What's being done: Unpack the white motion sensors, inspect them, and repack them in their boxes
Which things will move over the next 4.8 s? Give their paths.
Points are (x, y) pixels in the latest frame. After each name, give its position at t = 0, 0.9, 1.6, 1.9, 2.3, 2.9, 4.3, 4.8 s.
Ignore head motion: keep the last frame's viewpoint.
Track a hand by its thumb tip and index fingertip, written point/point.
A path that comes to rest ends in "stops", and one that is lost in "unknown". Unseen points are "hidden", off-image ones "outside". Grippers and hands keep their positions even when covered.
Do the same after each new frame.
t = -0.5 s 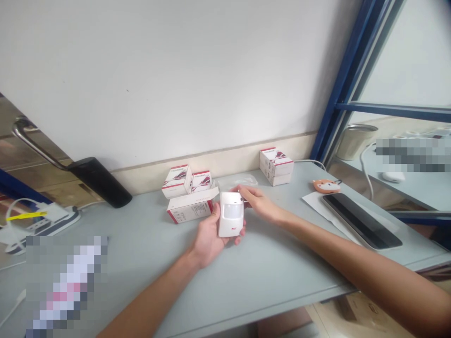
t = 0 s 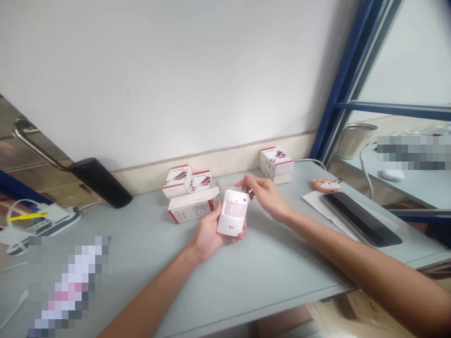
white motion sensor: (233, 213) (241, 229) (238, 225) (234, 220) (229, 217) (220, 208) (227, 211) (225, 210)
clear plastic bag: (231, 182) (231, 182) (231, 182) (231, 182) (231, 182) (231, 182) hidden (235, 174)
left hand: (223, 200)/(245, 213) (235, 211)/(248, 229) (230, 206)/(251, 221) (225, 203)/(245, 217) (219, 201)/(240, 211) (211, 196)/(228, 201) (217, 195)/(231, 192) (217, 195)/(231, 197)
right hand: (246, 174)/(238, 187) (307, 138)/(304, 153) (278, 158)/(268, 176) (257, 177)/(240, 185) (247, 187)/(227, 187) (253, 173)/(249, 170) unknown

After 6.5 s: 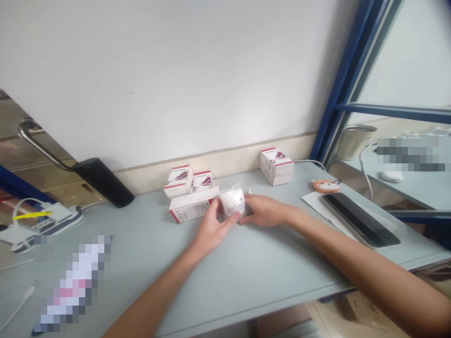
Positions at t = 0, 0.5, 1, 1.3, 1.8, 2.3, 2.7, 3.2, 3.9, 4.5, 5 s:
white motion sensor: (233, 202) (219, 194) (217, 194) (225, 191) (225, 198) (225, 206) (220, 198) (234, 210) (235, 199) (228, 203) (228, 195)
clear plastic bag: (233, 197) (221, 194) (219, 193) (225, 190) (225, 197) (228, 205) (223, 195) (234, 207) (235, 199) (228, 203) (227, 195)
left hand: (240, 214)/(233, 197) (217, 192)/(215, 181) (217, 196)/(202, 179) (229, 206)/(211, 183) (230, 211)/(217, 189) (230, 209)/(225, 202) (217, 193)/(212, 191) (242, 217)/(237, 199) (231, 211)/(228, 192) (215, 194)/(227, 210) (216, 209)/(231, 192)
right hand: (240, 222)/(232, 209) (243, 187)/(237, 180) (236, 191)/(239, 185) (246, 186)/(249, 179) (241, 185)/(245, 189) (245, 178)/(252, 182) (238, 193)/(235, 185) (239, 190)/(236, 185) (248, 173)/(255, 182) (241, 188)/(250, 194) (241, 180)/(247, 195)

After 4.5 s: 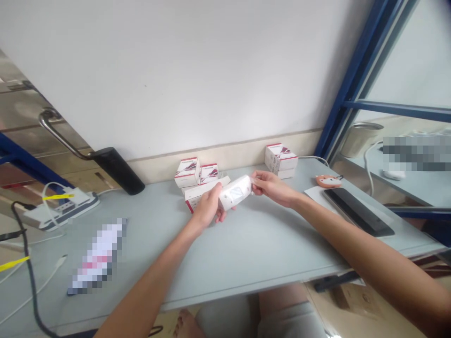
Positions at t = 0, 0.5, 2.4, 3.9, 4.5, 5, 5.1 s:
white motion sensor: (235, 192) (236, 185) (240, 198) (247, 182) hidden hidden hidden
clear plastic bag: (235, 192) (234, 185) (240, 196) (248, 182) hidden hidden hidden
red and white sensor box: (199, 196) (199, 196) (199, 196) (225, 192) (226, 196) (236, 198) (238, 197)
left hand: (222, 183)/(233, 199) (226, 195)/(238, 181) (231, 192)/(235, 197) (228, 197)/(229, 184) (225, 190)/(215, 170) (233, 197)/(228, 184) (234, 197)/(229, 184)
right hand: (247, 179)/(255, 185) (248, 172)/(253, 186) (230, 217)/(234, 170) (240, 191)/(243, 163) (237, 201)/(232, 176) (242, 183)/(242, 178) (242, 184)/(245, 164)

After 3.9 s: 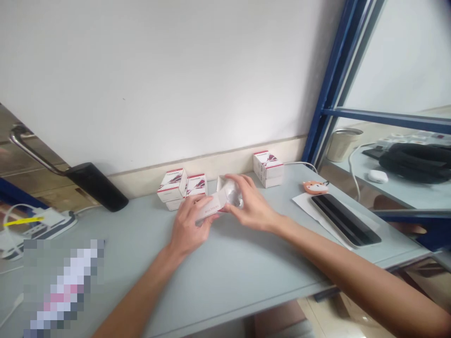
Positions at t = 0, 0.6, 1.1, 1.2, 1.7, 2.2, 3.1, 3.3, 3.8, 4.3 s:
red and white sensor box: (210, 207) (211, 211) (221, 213) (222, 212) (220, 212) (221, 212) (211, 210) (212, 216) (209, 223) (210, 224)
white mounting bracket: hidden hidden hidden hidden hidden hidden (230, 196) (229, 178) (208, 227) (204, 218)
left hand: (213, 212)/(212, 199) (208, 205)/(198, 184) (217, 213)/(211, 198) (218, 212)/(212, 198) (217, 215)/(205, 195) (216, 215)/(215, 195) (198, 197)/(203, 193) (198, 198)/(206, 197) (204, 204)/(203, 206) (195, 196)/(195, 196)
right hand: (224, 205)/(226, 176) (219, 217)/(212, 192) (225, 198)/(225, 192) (224, 199)/(228, 177) (228, 198)/(228, 196) (229, 199)/(229, 200) (235, 197)/(233, 197) (238, 186)/(236, 184) (219, 238)/(214, 242) (216, 224)/(210, 220)

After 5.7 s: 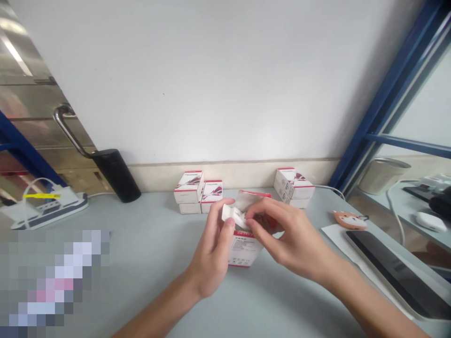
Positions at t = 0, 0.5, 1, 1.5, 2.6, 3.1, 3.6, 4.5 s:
red and white sensor box: (243, 241) (241, 241) (240, 242) (235, 239) (235, 240) (235, 236) (237, 235) (232, 209)
left hand: (231, 216)/(235, 205) (234, 217)/(235, 205) (232, 217)/(231, 204) (226, 211)/(225, 204) (223, 217)/(217, 209) (219, 221)/(219, 207) (228, 217)/(235, 212) (187, 193)/(190, 190)
right hand: (253, 224)/(251, 225) (253, 226)/(249, 225) (248, 227)/(242, 231) (262, 210)/(260, 202) (248, 228)/(241, 214) (245, 227)/(243, 214) (251, 220)/(246, 219) (239, 228)/(245, 198)

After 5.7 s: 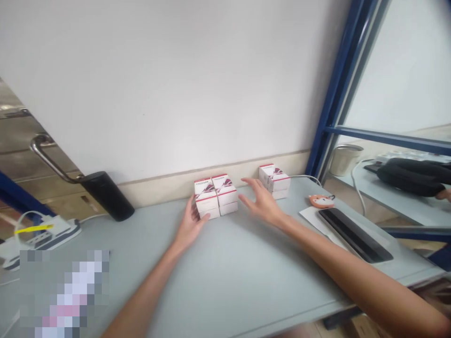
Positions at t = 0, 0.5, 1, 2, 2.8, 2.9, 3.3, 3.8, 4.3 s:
red and white sensor box: (225, 188) (197, 192) (193, 194) stops
red and white sensor box: (206, 193) (175, 194) (173, 195) stops
red and white sensor box: (209, 210) (178, 213) (176, 215) stops
red and white sensor box: (228, 206) (198, 210) (194, 214) stops
red and white sensor box: (274, 177) (274, 177) (273, 177) (229, 218) (220, 217) (221, 217) (220, 219) (218, 214) (219, 218)
white mounting bracket: hidden hidden hidden hidden hidden hidden (229, 206) (246, 206) hidden
left hand: (209, 212)/(194, 194) (187, 207)/(172, 195) (186, 211)/(173, 196) (225, 227)/(227, 205) (226, 224)/(222, 197) (225, 225)/(222, 197) (225, 224)/(226, 201) (224, 221)/(219, 196) (222, 224)/(224, 198)

